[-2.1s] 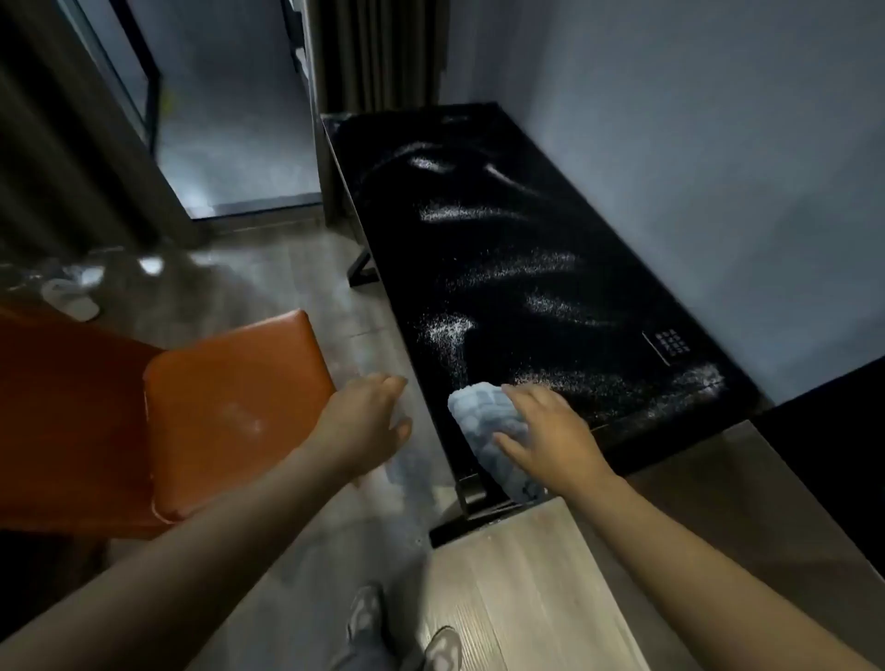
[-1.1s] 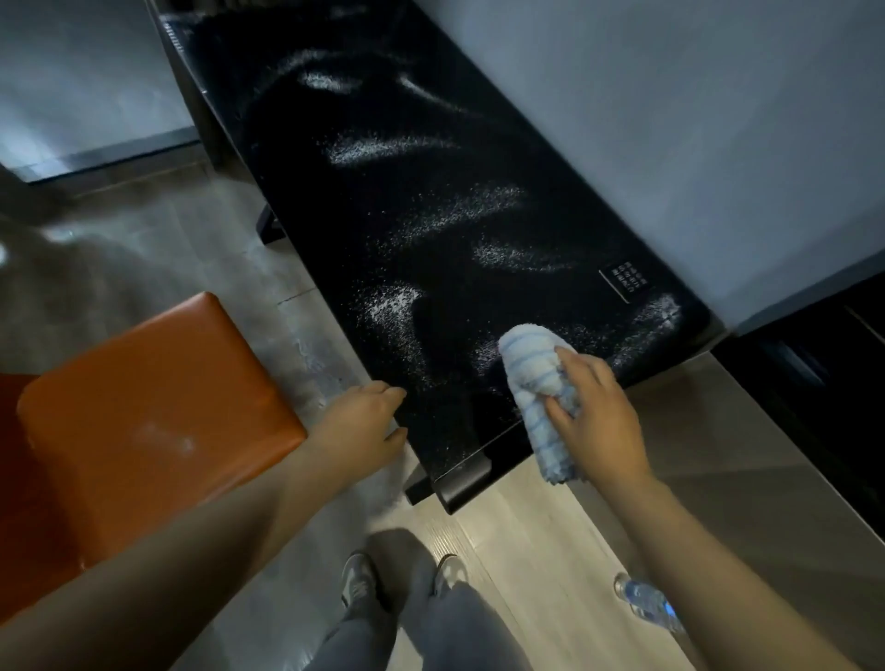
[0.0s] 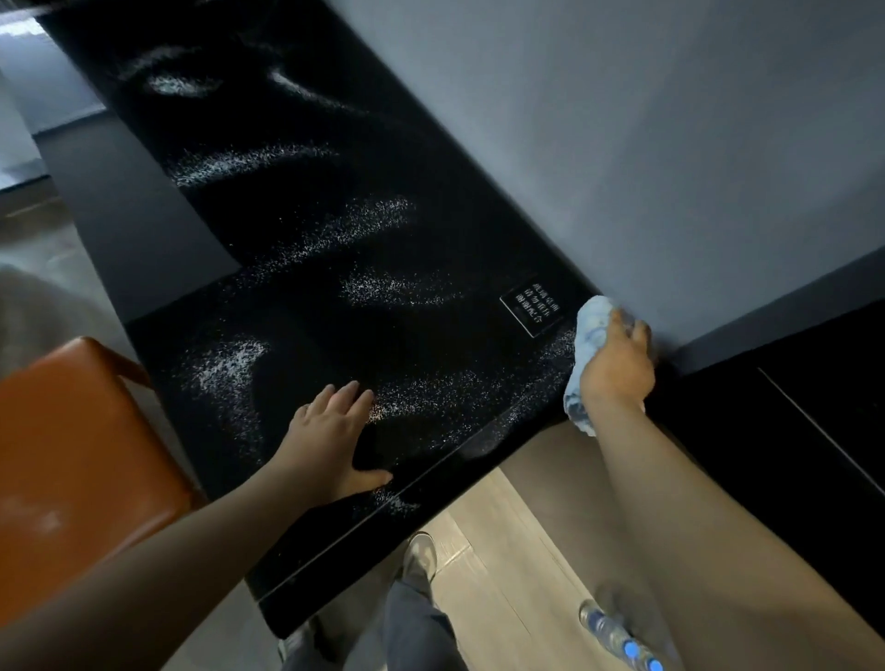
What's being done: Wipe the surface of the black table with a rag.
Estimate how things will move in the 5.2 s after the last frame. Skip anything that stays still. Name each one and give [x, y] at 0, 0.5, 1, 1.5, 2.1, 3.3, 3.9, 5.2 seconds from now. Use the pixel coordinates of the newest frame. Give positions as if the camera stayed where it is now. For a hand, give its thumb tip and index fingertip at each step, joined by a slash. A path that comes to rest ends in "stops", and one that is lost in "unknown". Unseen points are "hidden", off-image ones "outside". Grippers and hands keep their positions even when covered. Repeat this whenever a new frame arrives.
light blue rag: [593, 364] [592, 366] [571, 384] [538, 417] [484, 461] [293, 626] outside [595, 331]
left hand: [396, 473]/[372, 381] [391, 467]/[370, 367] [366, 501]/[341, 378] [343, 514]/[326, 382] [282, 524]/[274, 449] [233, 532]/[256, 466] [231, 530]/[257, 466] [359, 412]/[342, 361]
right hand: [611, 360]/[623, 310] [584, 339]/[619, 311] [567, 359]/[597, 331] [532, 396]/[564, 365] [477, 439]/[510, 407] [283, 595]/[330, 539] outside/[263, 619] [607, 314]/[605, 283]

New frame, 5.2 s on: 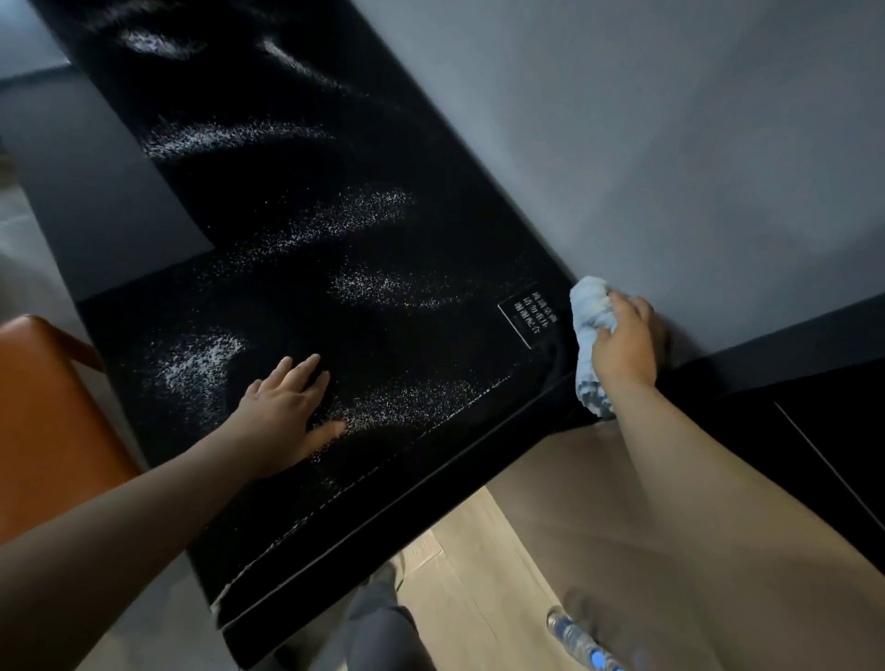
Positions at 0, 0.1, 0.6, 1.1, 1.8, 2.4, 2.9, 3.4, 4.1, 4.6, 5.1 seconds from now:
light blue rag: [595, 346] [591, 349] [576, 354] [542, 387] [443, 454] [331, 535] [239, 598] [111, 654] [490, 386] [592, 323] [575, 316]
left hand: [346, 422]/[328, 364] [346, 422]/[327, 366] [344, 421]/[329, 366] [342, 420]/[328, 369] [272, 472]/[276, 411] [127, 569]/[161, 491] [109, 569]/[130, 492] outside/[24, 543] [241, 425]/[260, 361] [350, 369]/[355, 319] [354, 386]/[357, 309]
right hand: [608, 330]/[607, 297] [599, 330]/[604, 303] [573, 321]/[585, 310] [528, 358]/[540, 340] [421, 428]/[433, 404] [295, 515]/[315, 481] [193, 595]/[214, 545] [104, 608]/[121, 549] [496, 347]/[511, 313] [600, 291]/[612, 271] [574, 285]/[583, 271]

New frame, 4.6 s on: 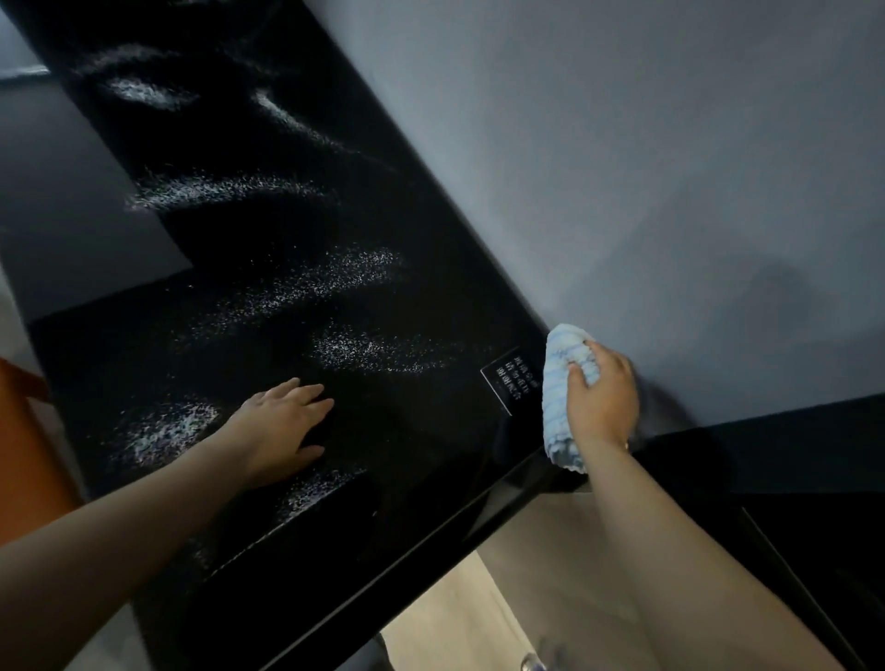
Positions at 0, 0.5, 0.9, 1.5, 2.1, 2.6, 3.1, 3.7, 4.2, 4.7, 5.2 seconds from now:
light blue rag: [571, 397] [555, 383] [536, 360] [488, 397] [413, 446] [337, 499] [245, 562] [149, 642] outside [376, 484] [532, 366]
left hand: [330, 443]/[337, 387] [333, 456]/[340, 375] [333, 458]/[341, 377] [331, 457]/[340, 376] [287, 454]/[298, 392] [129, 532]/[144, 451] [83, 559]/[117, 473] [77, 545]/[118, 473] [84, 532]/[118, 476] [168, 490]/[175, 440] [303, 455]/[277, 367]
right hand: [579, 367]/[590, 346] [554, 353]/[563, 338] [525, 333]/[529, 318] [469, 377]/[469, 353] [390, 425]/[392, 396] [308, 481]/[314, 445] [216, 543]/[223, 501] [112, 627]/[131, 573] [101, 618]/[123, 564] [375, 441]/[386, 411] [534, 330]/[543, 314]

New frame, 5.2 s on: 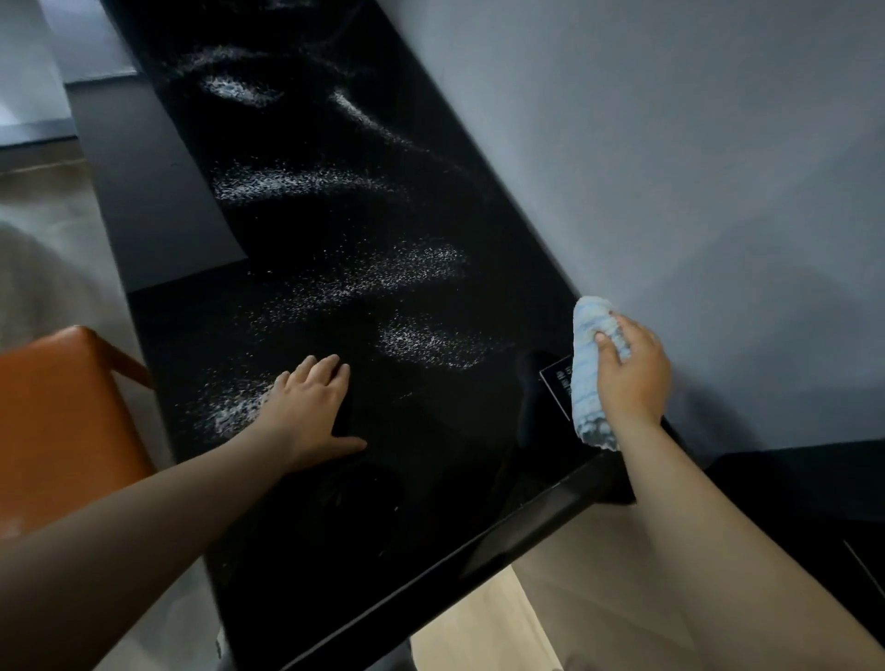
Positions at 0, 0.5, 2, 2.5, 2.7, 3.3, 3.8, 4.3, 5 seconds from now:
light blue rag: [599, 372] [583, 339] [445, 380] [388, 421] [354, 441] [268, 496] [188, 552] [164, 534] [442, 365]
left hand: [370, 441]/[347, 355] [374, 435]/[348, 342] [254, 422]/[246, 356] [190, 417]/[195, 361] [191, 412]/[197, 358] [182, 417]/[195, 360] [165, 414]/[193, 367] [166, 414]/[193, 366] [239, 359]/[245, 312]
right hand: [604, 335]/[613, 319] [579, 309]/[588, 293] [418, 361]/[426, 334] [362, 400]/[367, 369] [326, 423]/[332, 390] [239, 480]/[244, 444] [152, 532]/[171, 490] [180, 489]/[201, 447] [451, 324]/[467, 301]

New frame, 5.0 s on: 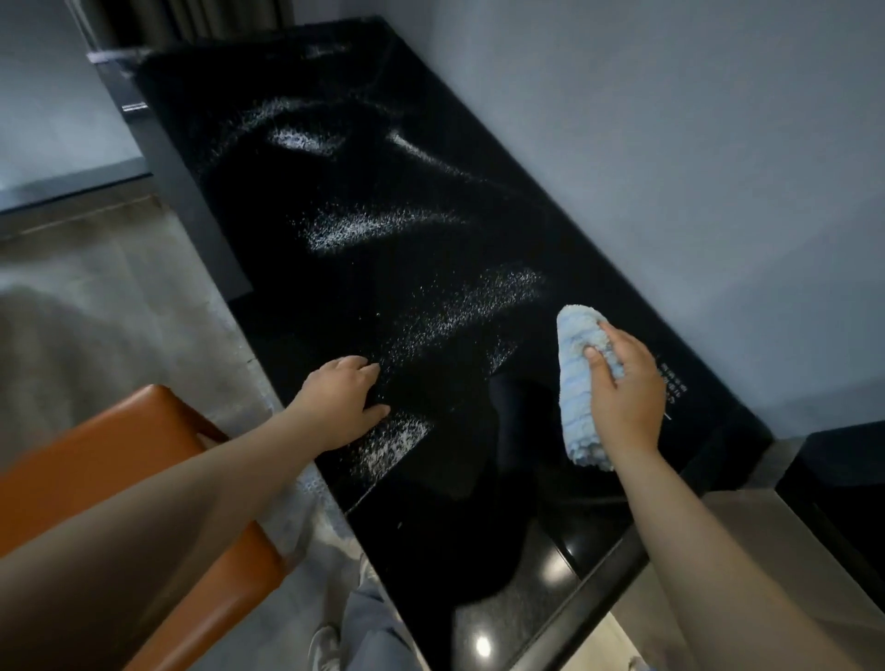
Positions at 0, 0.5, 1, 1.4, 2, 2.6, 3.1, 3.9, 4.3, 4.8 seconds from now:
light blue rag: [588, 386] [622, 296] [614, 290] [599, 298] [569, 322] [536, 350] [504, 382] [424, 454] [384, 495] [315, 555]
left hand: [392, 403]/[378, 357] [431, 367]/[387, 287] [426, 376]/[387, 292] [428, 375]/[388, 293] [428, 376]/[388, 292] [424, 372]/[386, 292] [358, 396]/[333, 331] [335, 420]/[319, 337] [314, 423]/[319, 339] [301, 424]/[318, 341]
right hand: [594, 348]/[601, 325] [624, 266]/[630, 252] [607, 263]/[613, 251] [588, 272]/[592, 261] [553, 297]/[560, 280] [518, 328]/[523, 308] [482, 360]/[487, 337] [398, 434]/[407, 406] [361, 477]/[368, 441] [303, 515]/[315, 476]

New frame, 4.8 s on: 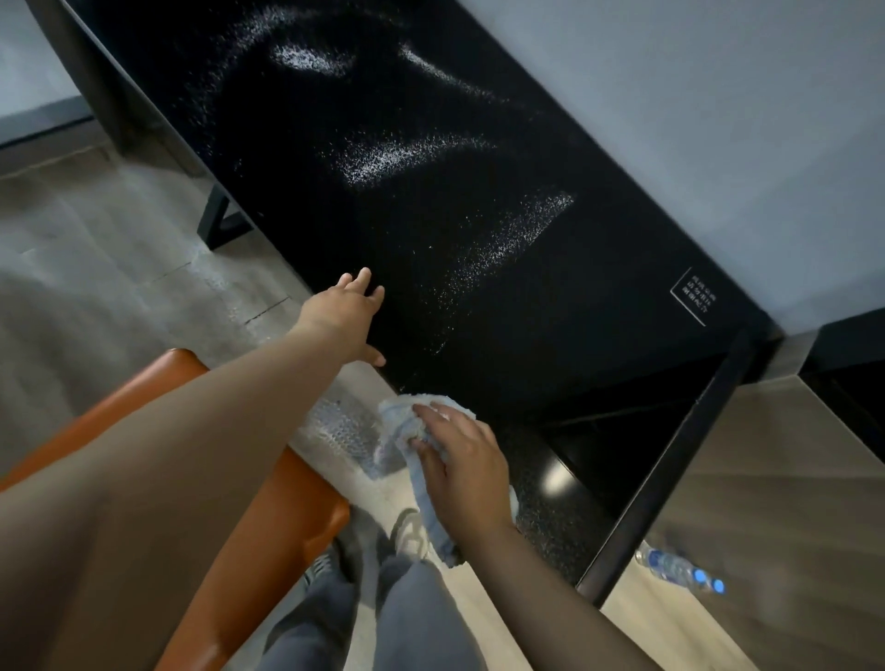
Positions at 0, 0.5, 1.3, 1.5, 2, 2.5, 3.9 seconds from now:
light blue rag: [437, 473] [524, 387] [620, 223] [645, 199] [630, 187] [617, 196] [512, 300]
left hand: [382, 360]/[383, 277] [385, 358]/[383, 276] [444, 266]/[417, 224] [465, 246]/[442, 197] [460, 253]/[455, 192] [463, 254]/[456, 191] [379, 320]/[369, 258]
right hand: [418, 439]/[417, 404] [529, 347]/[535, 322] [626, 185]/[631, 168] [651, 163]/[656, 149] [630, 159]/[631, 146] [607, 168]/[609, 156] [487, 278]/[487, 255]

